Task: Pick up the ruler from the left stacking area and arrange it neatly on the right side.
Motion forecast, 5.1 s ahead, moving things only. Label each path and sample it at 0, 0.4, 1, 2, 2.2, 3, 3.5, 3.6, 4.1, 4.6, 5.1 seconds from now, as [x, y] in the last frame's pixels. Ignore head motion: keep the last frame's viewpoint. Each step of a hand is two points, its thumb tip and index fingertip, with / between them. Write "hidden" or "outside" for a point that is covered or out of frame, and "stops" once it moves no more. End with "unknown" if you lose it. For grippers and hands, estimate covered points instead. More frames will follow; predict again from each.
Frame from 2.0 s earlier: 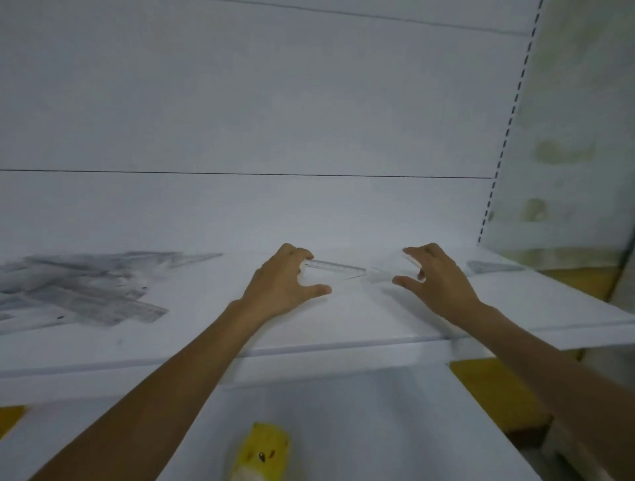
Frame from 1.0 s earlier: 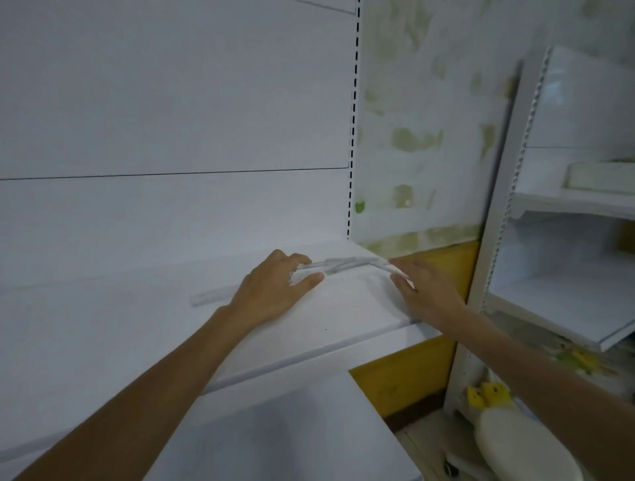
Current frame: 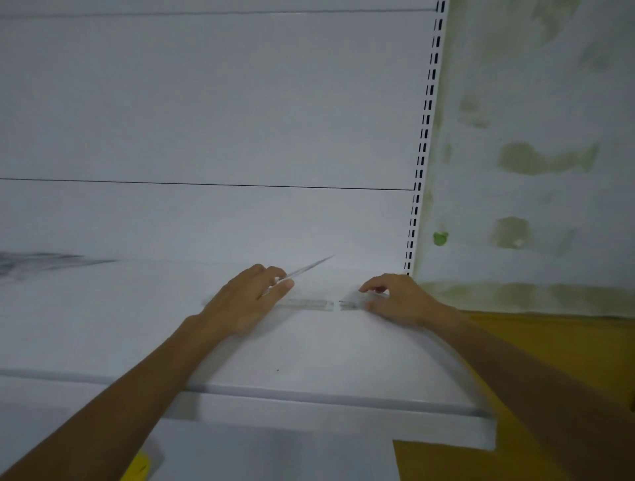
clear narrow triangle ruler: [293, 275] [316, 284] [381, 301] stops
left hand: [288, 279]/[287, 281] [311, 290]/[305, 272] [379, 300]/[377, 283] [280, 287]/[283, 275] [123, 311]/[133, 295] outside outside outside outside outside outside
right hand: [365, 305]/[360, 291] [377, 303]/[371, 290] [363, 336]/[358, 318] [347, 289]/[345, 274] [199, 279]/[198, 262] outside outside outside outside outside outside

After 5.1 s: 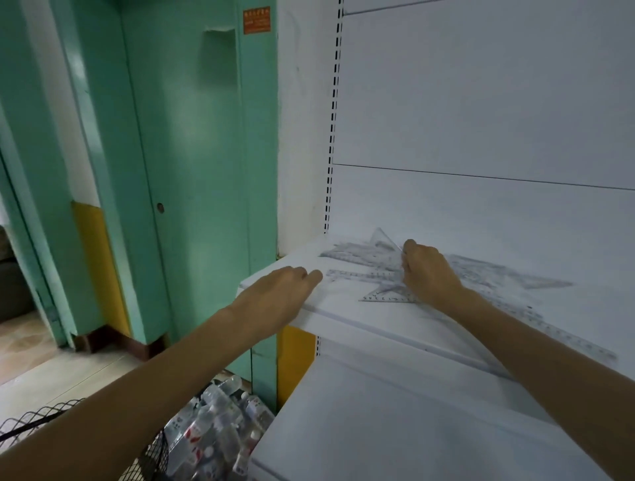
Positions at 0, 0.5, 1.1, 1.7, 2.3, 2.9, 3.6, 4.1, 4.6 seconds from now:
clear triangle ruler with faint markings: [310, 281] [426, 278] outside outside outside outside outside outside outside
clear triangle ruler with dark dot: [389, 246] [502, 284] outside outside outside outside outside stops
left hand: [288, 288]/[318, 273] [421, 284]/[449, 268] outside outside outside outside outside outside outside
right hand: [416, 264]/[407, 261] [514, 284]/[501, 249] outside outside outside outside outside outside outside

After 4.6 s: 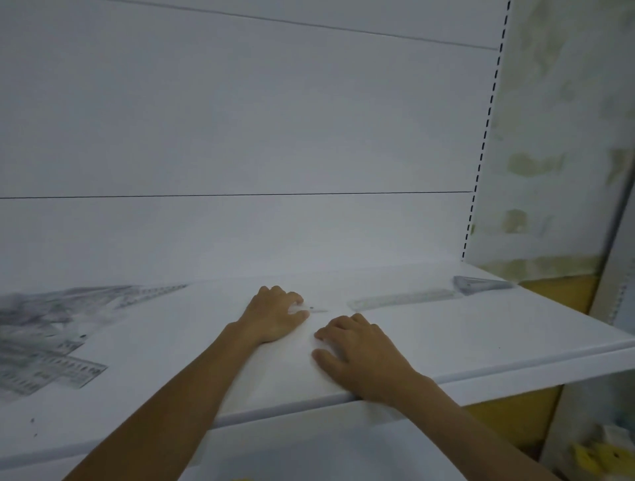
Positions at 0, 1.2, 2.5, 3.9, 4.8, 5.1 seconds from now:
clear straight ruler: hidden hidden outside outside [319, 322] [385, 319]
clear straight ruler: hidden hidden [6, 361] [31, 322] [386, 294] [438, 301]
left hand: [306, 309]/[301, 297] [213, 306]/[217, 297] outside outside [294, 320]/[300, 296] [351, 319]/[352, 299]
right hand: [312, 345]/[312, 327] [261, 303]/[259, 286] outside/[14, 336] [69, 333]/[90, 313] [397, 314]/[409, 292] [454, 317]/[460, 297]

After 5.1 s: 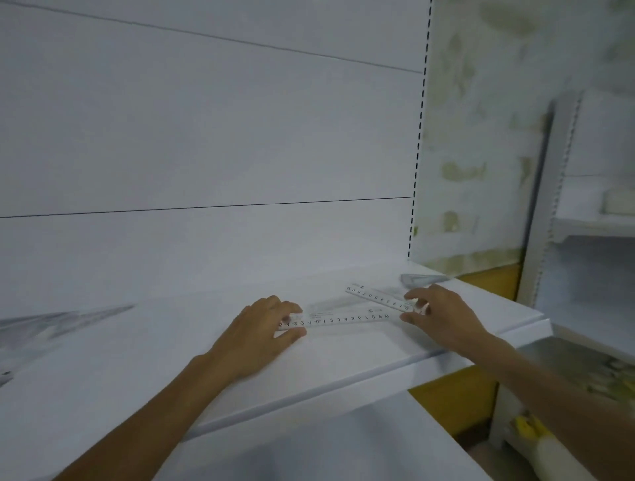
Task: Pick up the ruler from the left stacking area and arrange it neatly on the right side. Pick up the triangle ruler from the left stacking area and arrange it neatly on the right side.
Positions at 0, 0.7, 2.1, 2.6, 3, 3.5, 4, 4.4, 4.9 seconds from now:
clear straight ruler: [334, 318] [295, 292] [334, 284] [359, 293] stops
clear straight ruler: [384, 299] [352, 291] [393, 288] [393, 288] hidden hidden hidden hidden hidden
left hand: [305, 323]/[306, 303] [273, 306]/[269, 292] [317, 293]/[312, 283] [343, 294]/[340, 289] [346, 297]/[344, 292] [335, 294]/[331, 280] [111, 373]/[114, 347] outside outside
right hand: [398, 311]/[403, 293] [365, 297]/[359, 281] [384, 322]/[366, 310] [385, 323]/[368, 311] [383, 324]/[365, 309] [380, 322]/[365, 311] [178, 311]/[162, 286] outside outside

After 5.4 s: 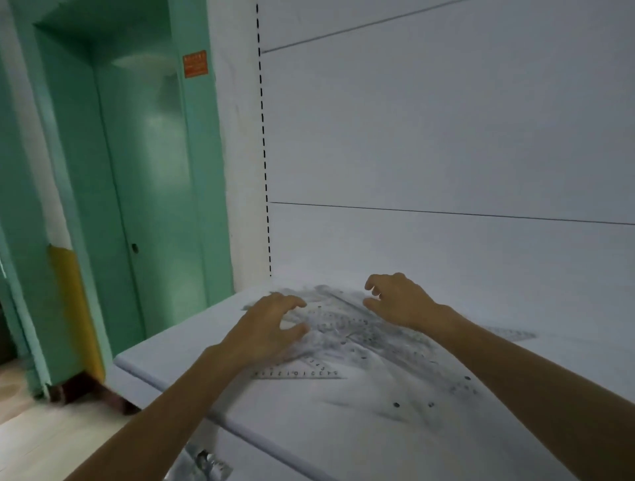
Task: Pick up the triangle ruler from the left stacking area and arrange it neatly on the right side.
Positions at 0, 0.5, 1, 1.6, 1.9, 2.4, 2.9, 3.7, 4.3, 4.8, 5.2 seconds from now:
clear triangle ruler with black numbers: hidden hidden [303, 295] [440, 329] outside hidden hidden hidden hidden hidden hidden
clear triangle ruler with dark dot: hidden [357, 299] [363, 271] [539, 328] outside hidden hidden hidden hidden hidden hidden
left hand: [311, 321]/[309, 300] [326, 324]/[328, 303] [298, 295]/[328, 277] [424, 316]/[447, 305] outside unknown
right hand: [363, 296]/[366, 284] [359, 298]/[368, 300] [383, 285]/[378, 278] [554, 332]/[562, 351] outside unknown

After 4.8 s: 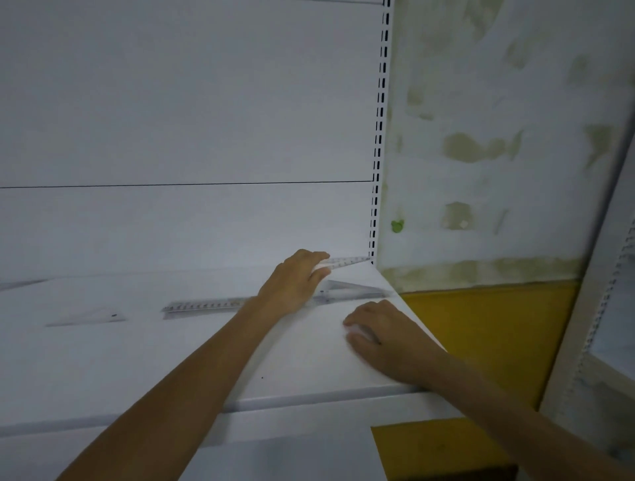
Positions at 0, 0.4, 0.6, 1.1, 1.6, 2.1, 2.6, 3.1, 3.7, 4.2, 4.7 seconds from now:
clear triangle ruler with black numbers: [332, 264] [353, 288] [352, 288] [345, 288] hidden hidden hidden hidden hidden hidden hidden
left hand: [326, 265]/[327, 252] [340, 279]/[344, 275] [338, 280]/[342, 279] [325, 270]/[326, 263] outside outside outside outside outside outside outside
right hand: [345, 326]/[338, 313] [345, 323]/[338, 309] [344, 323]/[338, 309] [343, 323]/[340, 311] outside outside outside outside outside outside outside

